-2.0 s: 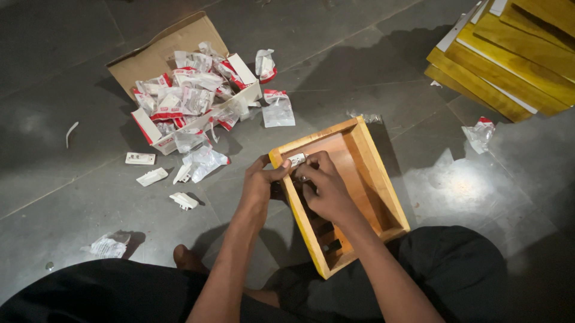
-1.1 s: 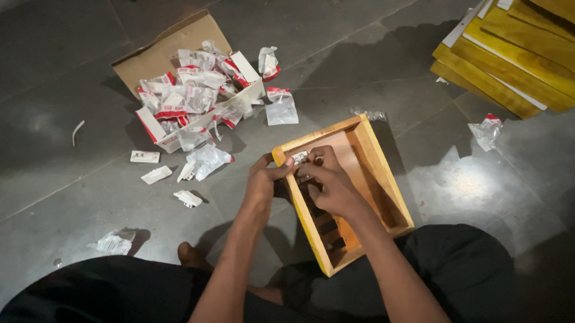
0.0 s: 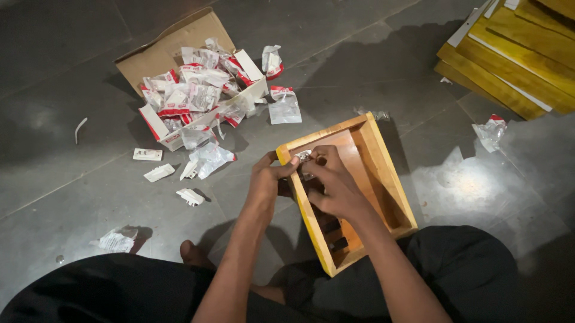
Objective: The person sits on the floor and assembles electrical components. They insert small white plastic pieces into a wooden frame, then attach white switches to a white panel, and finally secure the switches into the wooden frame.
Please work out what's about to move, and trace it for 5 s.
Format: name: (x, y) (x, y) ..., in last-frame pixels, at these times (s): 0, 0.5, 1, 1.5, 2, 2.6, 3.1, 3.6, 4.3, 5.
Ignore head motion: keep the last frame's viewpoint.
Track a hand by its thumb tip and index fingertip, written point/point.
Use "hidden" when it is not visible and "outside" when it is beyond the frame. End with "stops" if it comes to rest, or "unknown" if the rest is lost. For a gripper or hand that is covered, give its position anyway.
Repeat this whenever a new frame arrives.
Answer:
right hand: (312, 193)/(304, 172) (310, 190)/(305, 170) (310, 193)/(304, 166) (308, 192)/(305, 171) (309, 192)/(305, 170) (313, 187)/(303, 172) (311, 195)/(301, 172) (311, 185)/(305, 170) (310, 172)/(307, 164) (333, 154)/(329, 166)

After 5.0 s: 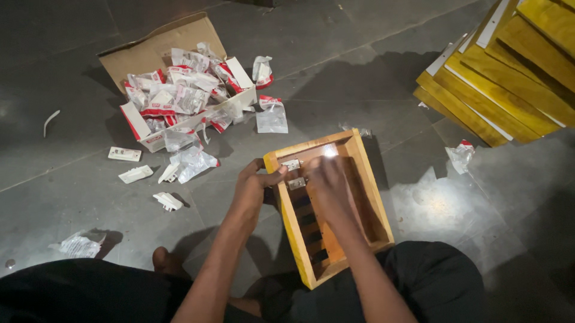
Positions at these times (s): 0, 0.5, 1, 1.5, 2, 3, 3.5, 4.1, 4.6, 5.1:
left hand: (284, 166)/(280, 163) (284, 167)/(280, 164) (284, 168)/(281, 165) (284, 168)/(282, 166) (285, 174)/(279, 161) (283, 183)/(294, 167) (283, 185)/(288, 164) stops
right hand: (317, 166)/(312, 177) (326, 162)/(313, 185) (321, 160)/(314, 187) (319, 163)/(313, 186) (326, 158)/(315, 171) (316, 163)/(312, 181) (313, 165)/(309, 171) (313, 163)/(311, 171) (307, 168)/(305, 178) (316, 163)/(307, 178)

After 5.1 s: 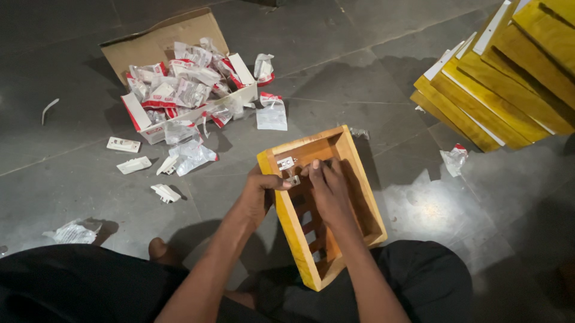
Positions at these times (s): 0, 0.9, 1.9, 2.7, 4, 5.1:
left hand: (284, 185)/(290, 161) (286, 182)/(293, 160) (284, 181)/(291, 174) stops
right hand: (316, 162)/(305, 177) (315, 163)/(305, 172) (300, 174)/(298, 180) (302, 174)/(303, 179) (296, 195)/(300, 157) (294, 190)/(304, 154)

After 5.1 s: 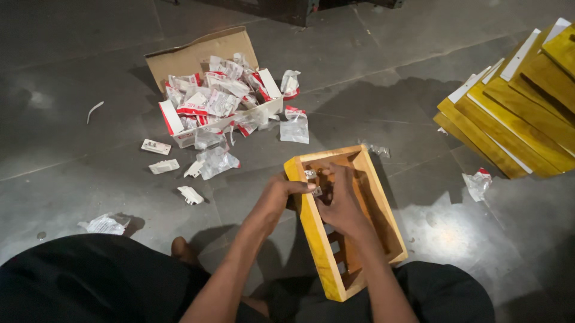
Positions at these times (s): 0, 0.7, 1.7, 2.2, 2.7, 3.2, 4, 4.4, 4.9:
wooden switchboard box with white panel: (345, 220) (338, 195) (315, 209) (305, 201) (308, 204) (312, 203) (316, 203) (309, 204) (309, 204)
white switch: (164, 166) (164, 166) (164, 166) (164, 166) (164, 166) (164, 166) (164, 166) (164, 166) (243, 153)
small dark screwdriver: hidden hidden hidden (411, 185) (411, 186) hidden hidden hidden (352, 216)
left hand: (310, 185)/(311, 182) (320, 198)/(304, 173) (362, 269)/(379, 228) (353, 246)/(360, 217) (352, 251)/(359, 225) (184, 155)/(181, 139) (174, 165)/(175, 156) (171, 155)/(167, 146) (241, 157)/(241, 144)
right hand: (312, 198)/(324, 164) (392, 164)/(373, 156) (371, 182)/(362, 181) (401, 175)/(404, 178) (400, 180)/(408, 176) (354, 211)/(364, 219) (367, 187)/(371, 198) (355, 192)/(363, 191) (336, 212)/(333, 207)

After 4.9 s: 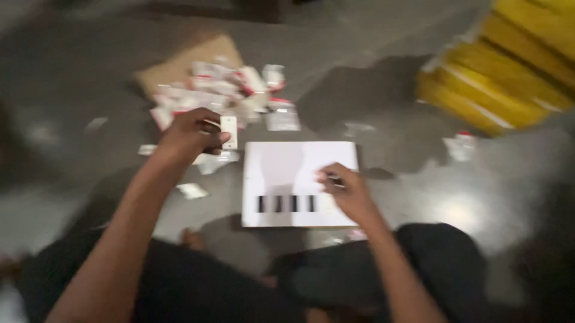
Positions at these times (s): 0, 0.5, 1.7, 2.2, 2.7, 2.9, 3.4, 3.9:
white switch: (228, 133) (292, 169) (305, 194) (304, 193) (306, 195) (305, 193) (312, 200) (312, 200)
small clear screw packet: (351, 129) (351, 129) (351, 129) (351, 129) (351, 129) (351, 129) (351, 124) (324, 168)
small dark screwdriver: (335, 179) (316, 177) (348, 166) (359, 161) (367, 141) hidden hidden hidden
left hand: (228, 139)/(227, 129) (290, 176)/(290, 165) (307, 213)/(302, 185) (307, 213)/(302, 185) (308, 211)/(296, 185) (306, 205)/(295, 186) (309, 186)/(298, 183) (311, 169)/(314, 154)
right hand: (320, 178)/(318, 175) (303, 181)/(301, 171) (334, 162)/(335, 164) (345, 156)/(347, 159) (359, 141)/(359, 139) (351, 135)/(354, 132) (353, 130)/(360, 131) (320, 178)/(329, 156)

